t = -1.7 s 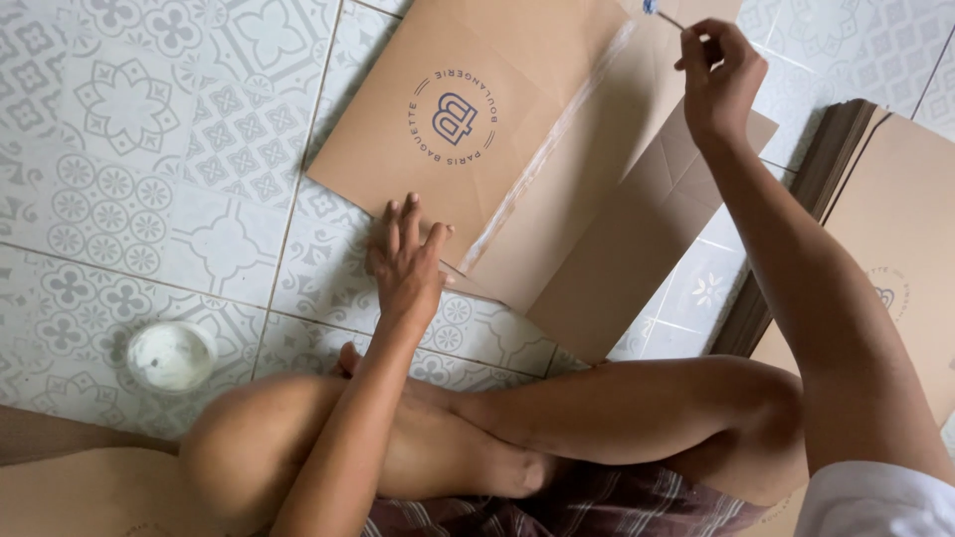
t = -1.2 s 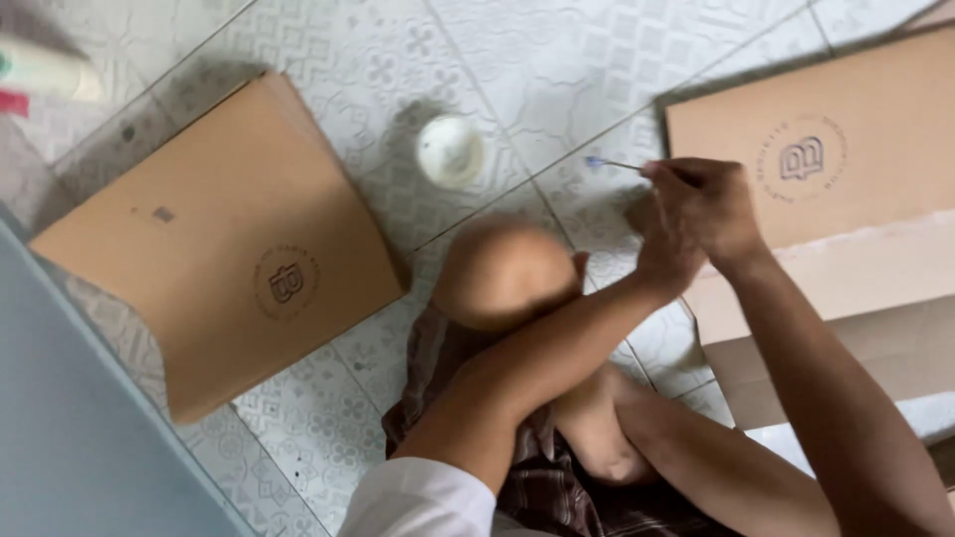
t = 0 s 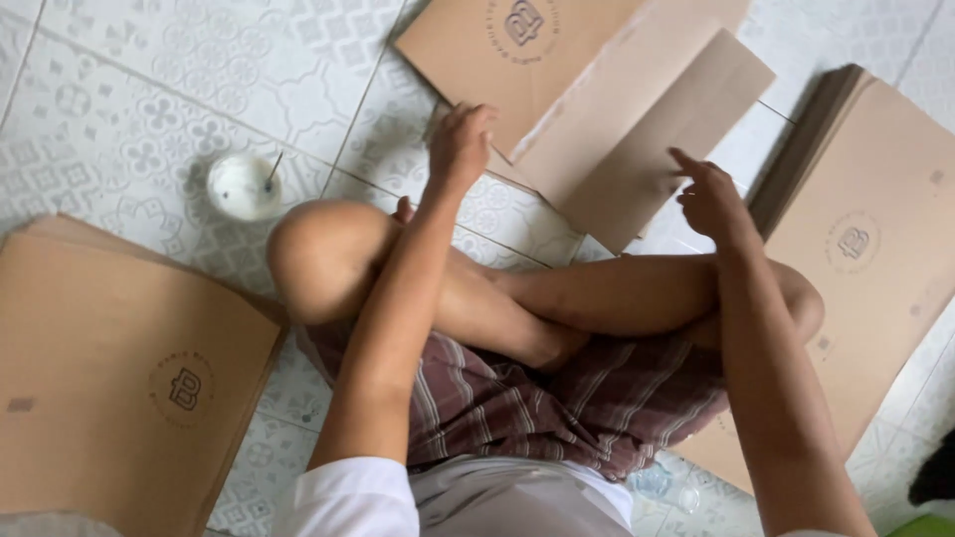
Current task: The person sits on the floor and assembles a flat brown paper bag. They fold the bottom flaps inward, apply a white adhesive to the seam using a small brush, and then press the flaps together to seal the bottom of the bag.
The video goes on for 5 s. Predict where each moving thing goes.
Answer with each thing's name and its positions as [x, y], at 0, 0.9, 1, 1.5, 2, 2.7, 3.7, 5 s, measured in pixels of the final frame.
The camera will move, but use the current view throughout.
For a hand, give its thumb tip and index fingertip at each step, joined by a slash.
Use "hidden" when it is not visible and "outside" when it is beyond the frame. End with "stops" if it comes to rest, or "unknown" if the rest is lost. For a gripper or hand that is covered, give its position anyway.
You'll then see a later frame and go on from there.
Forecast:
brown paper bag with logo: [579, 90] [583, 71] [589, 75] [569, 57] [560, 54] [554, 46] [550, 55] [551, 57]
left hand: [487, 138]/[496, 120] [526, 237]/[531, 169] [529, 214]/[531, 167] [488, 115]/[458, 113] [435, 124]/[407, 100] [445, 93]/[414, 70] [422, 83]/[415, 73] [426, 84]/[418, 76]
right hand: [688, 197]/[675, 149] [636, 180]/[636, 182] [623, 183]/[632, 185] [671, 174]/[672, 164] [669, 143]/[708, 126] [646, 121]/[670, 109] [667, 109]/[679, 104] [669, 109]/[674, 107]

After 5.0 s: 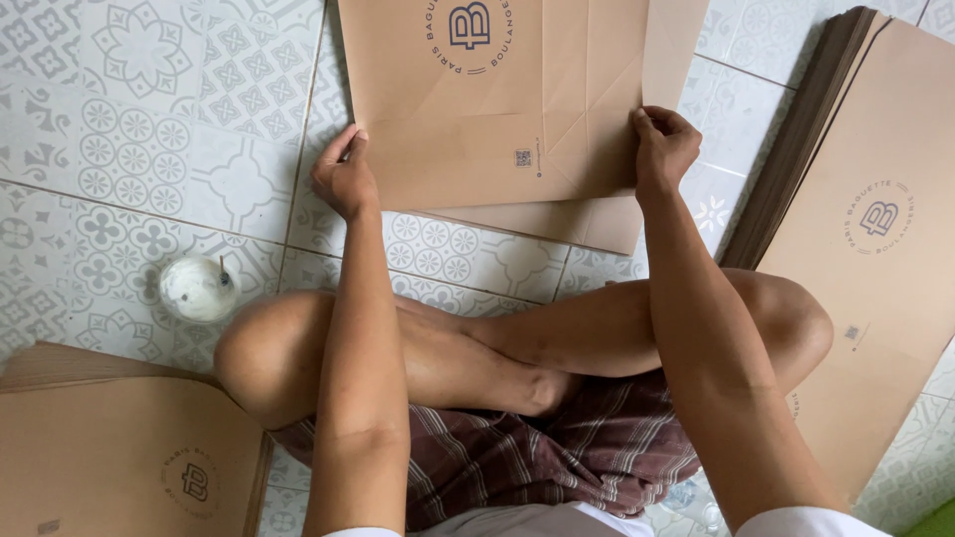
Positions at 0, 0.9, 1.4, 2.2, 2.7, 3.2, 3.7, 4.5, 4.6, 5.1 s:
right hand: [638, 111]/[644, 107] [430, 195]/[428, 137] [423, 189]/[420, 134] [376, 172]/[358, 129] [414, 172]/[420, 124] [476, 174]/[486, 120] [526, 157]/[540, 112] [601, 132]/[610, 110] [604, 132]/[612, 110] [629, 132]/[643, 116]

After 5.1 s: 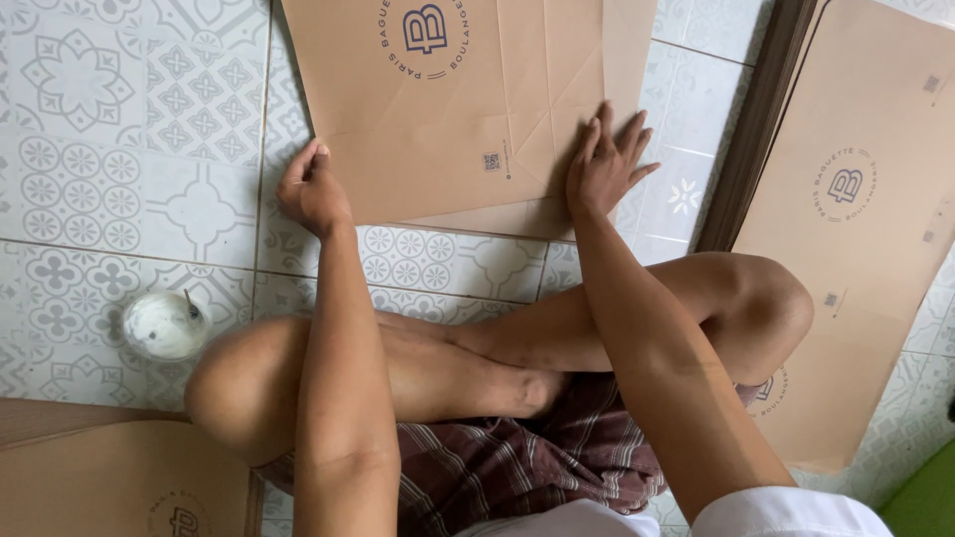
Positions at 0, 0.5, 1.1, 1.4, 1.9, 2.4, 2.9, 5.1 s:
brown paper bag with logo: [451, 75] [452, 75] [459, 93] [447, 124] [451, 130] [447, 111] [505, 108] [513, 84]
left hand: [322, 148]/[313, 141] [327, 149]/[311, 140] [339, 150]/[300, 131] [421, 210]/[405, 175] [424, 223]/[357, 193] [389, 208]/[324, 175] [396, 175]/[362, 130] [506, 257]/[496, 187]
right hand: [594, 123]/[606, 106] [599, 118]/[604, 114] [584, 162]/[596, 160] [567, 236]/[578, 255] [552, 233]/[580, 197] [520, 264]/[519, 247] [508, 252]/[501, 200] [399, 18]/outside

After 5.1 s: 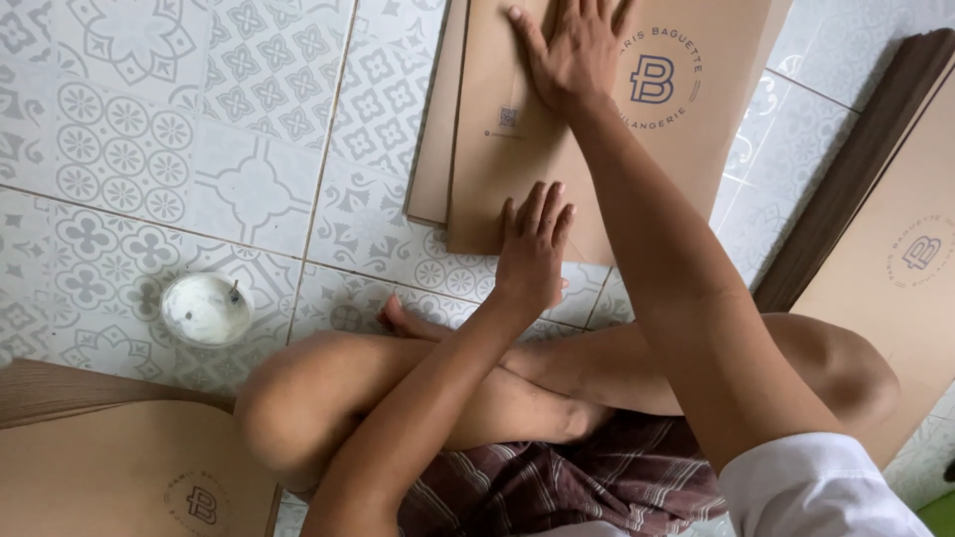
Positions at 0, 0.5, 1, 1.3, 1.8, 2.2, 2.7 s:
brown paper bag with logo: [612, 97] [612, 97] [612, 97] [612, 97] [569, 111] [586, 123] [563, 137]
left hand: [565, 278]/[570, 205] [569, 276]/[571, 203] [557, 263]/[574, 205] [562, 278]/[580, 220] [565, 296]/[530, 284] [529, 282]/[485, 239] [476, 252]/[441, 222]

